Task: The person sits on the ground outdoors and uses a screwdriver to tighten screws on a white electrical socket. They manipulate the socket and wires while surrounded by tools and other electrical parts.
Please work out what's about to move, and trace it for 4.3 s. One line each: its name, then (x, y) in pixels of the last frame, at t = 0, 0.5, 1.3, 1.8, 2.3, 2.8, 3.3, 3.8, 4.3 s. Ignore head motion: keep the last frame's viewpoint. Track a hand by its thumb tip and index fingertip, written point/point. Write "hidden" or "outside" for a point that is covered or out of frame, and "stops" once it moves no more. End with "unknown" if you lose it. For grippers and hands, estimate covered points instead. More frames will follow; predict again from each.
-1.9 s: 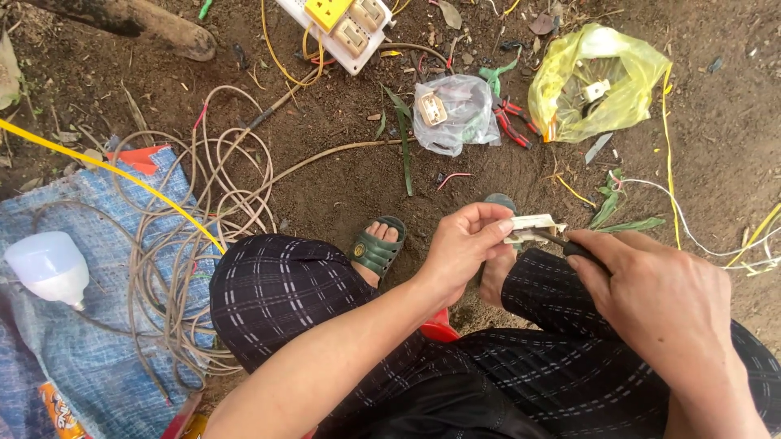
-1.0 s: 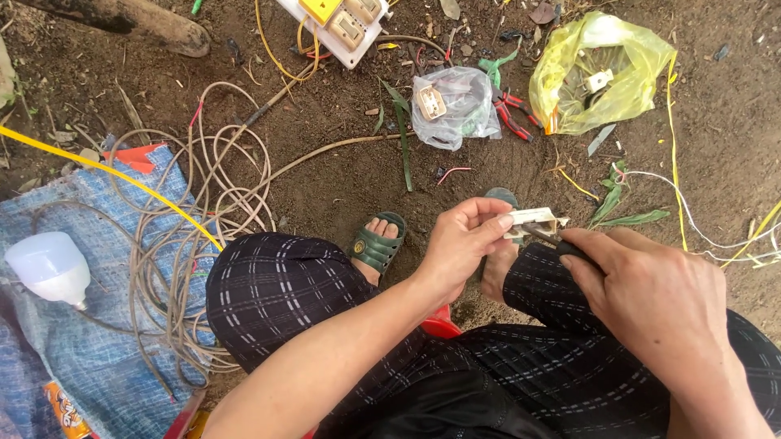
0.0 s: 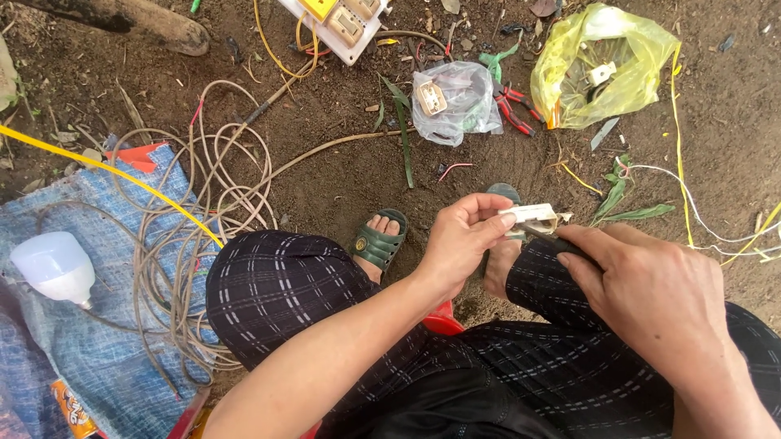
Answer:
white electrical socket housing: (528, 218) (519, 208) (510, 186) (494, 173) (493, 173) (496, 175) (495, 178) (505, 174) (485, 154)
black-handled screwdriver: (564, 246) (537, 245) (534, 238) (499, 228) (493, 235) (491, 236) (511, 238) (590, 231) (573, 222)
left hand: (507, 223)/(512, 209) (500, 217)/(503, 199) (488, 196)/(491, 174) (477, 175)/(476, 154) (477, 175)/(475, 153) (477, 193)/(482, 157) (476, 192)/(483, 163) (483, 202)/(489, 153) (466, 199)/(463, 142)
right hand: (575, 258)/(576, 235) (549, 260)/(554, 229) (540, 255)/(543, 219) (505, 230)/(498, 205) (502, 229)/(493, 203) (498, 233)/(493, 201) (516, 250)/(514, 219) (594, 255)/(600, 236) (571, 249)/(612, 231)

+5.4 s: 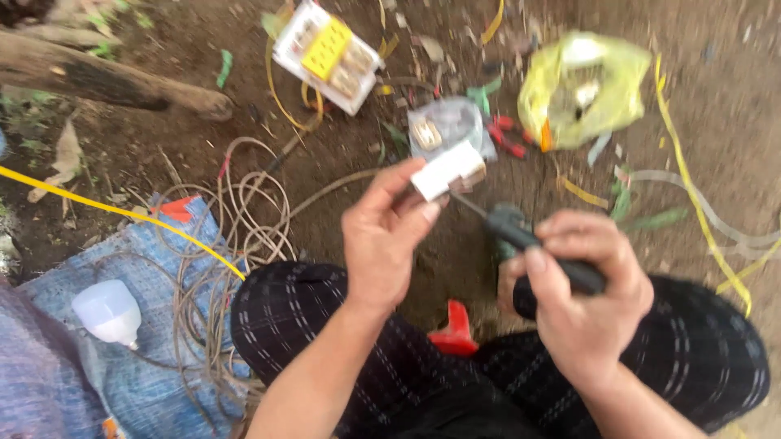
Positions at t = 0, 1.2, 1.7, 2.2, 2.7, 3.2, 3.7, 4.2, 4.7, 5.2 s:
white electrical socket housing: (448, 172) (462, 162) (452, 150) (456, 150) (466, 162) (462, 166) (457, 172) (448, 165) stops
black-handled screwdriver: (525, 239) (509, 239) (498, 232) (509, 234) (525, 214) (518, 213) (504, 221) (493, 221) stops
left hand: (437, 215)/(424, 165) (449, 198)/(442, 157) (441, 188)/(424, 145) (444, 188)/(428, 145) (448, 193)/(440, 148) (443, 196)/(436, 149) (433, 187)/(437, 145) (431, 177)/(427, 137) stops
right hand: (537, 253)/(557, 256) (518, 265)/(519, 222) (504, 260)/(499, 215) (516, 261)/(515, 213) (547, 243)/(532, 196) (541, 241)/(521, 201) (524, 249)/(512, 208) (513, 247)/(503, 207) stops

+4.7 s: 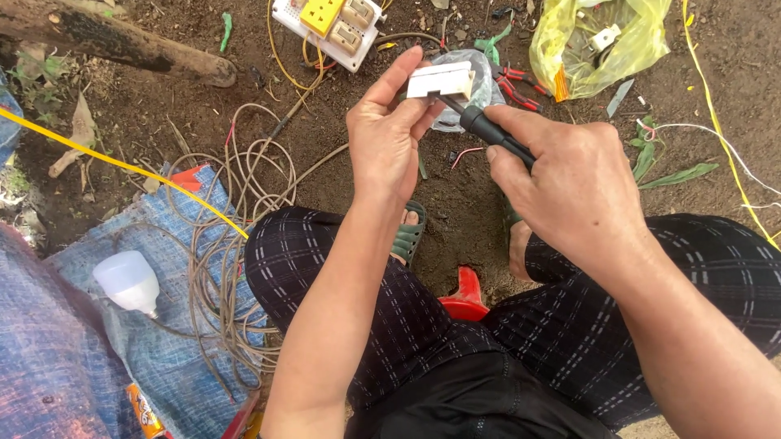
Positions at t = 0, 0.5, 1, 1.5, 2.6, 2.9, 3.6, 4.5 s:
white electrical socket housing: (441, 82) (440, 80) (434, 78) (438, 68) (447, 83) (461, 93) (469, 102) (468, 94)
black-handled screwdriver: (486, 128) (485, 128) (484, 124) (580, 83) (496, 189) (490, 176) (483, 177) (559, 133)
left hand: (427, 93)/(416, 52) (424, 96)/(418, 56) (420, 98)/(413, 56) (417, 100)/(416, 57) (425, 112)/(419, 77) (445, 126)/(436, 87) (451, 137)/(443, 97) (449, 119)/(441, 83)
right hand: (506, 154)/(497, 112) (506, 149)/(494, 111) (505, 151)/(493, 108) (554, 155)/(565, 81) (469, 143)/(458, 140) (467, 129)/(467, 117) (460, 137)/(468, 119) (507, 125)/(518, 88)

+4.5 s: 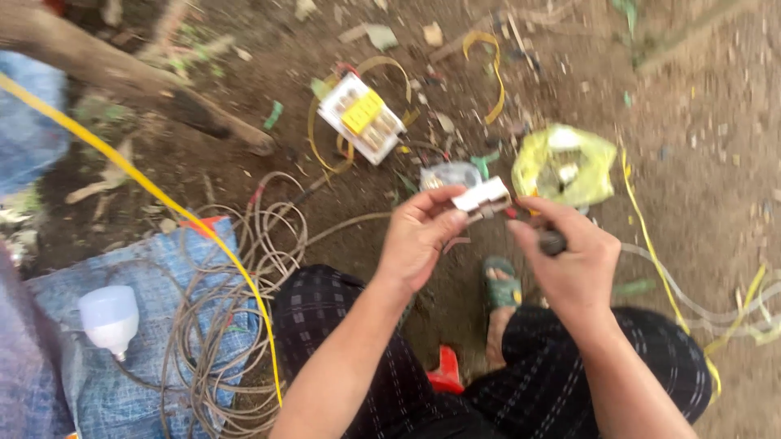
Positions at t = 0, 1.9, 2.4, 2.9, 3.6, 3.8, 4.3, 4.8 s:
white electrical socket housing: (481, 199) (511, 113) (525, 137) (524, 149) (494, 178) (475, 182) (459, 166) (472, 173)
black-handled screwdriver: (549, 238) (531, 88) (548, 108) (561, 118) (555, 178) (539, 192) (499, 222) (528, 209)
right hand: (511, 226)/(522, 202) (518, 102)/(529, 90) (544, 133)/(550, 126) (549, 142)/(551, 122) (525, 188)/(532, 157) (524, 199)/(526, 166) (489, 232)/(485, 194) (509, 211)/(507, 200)

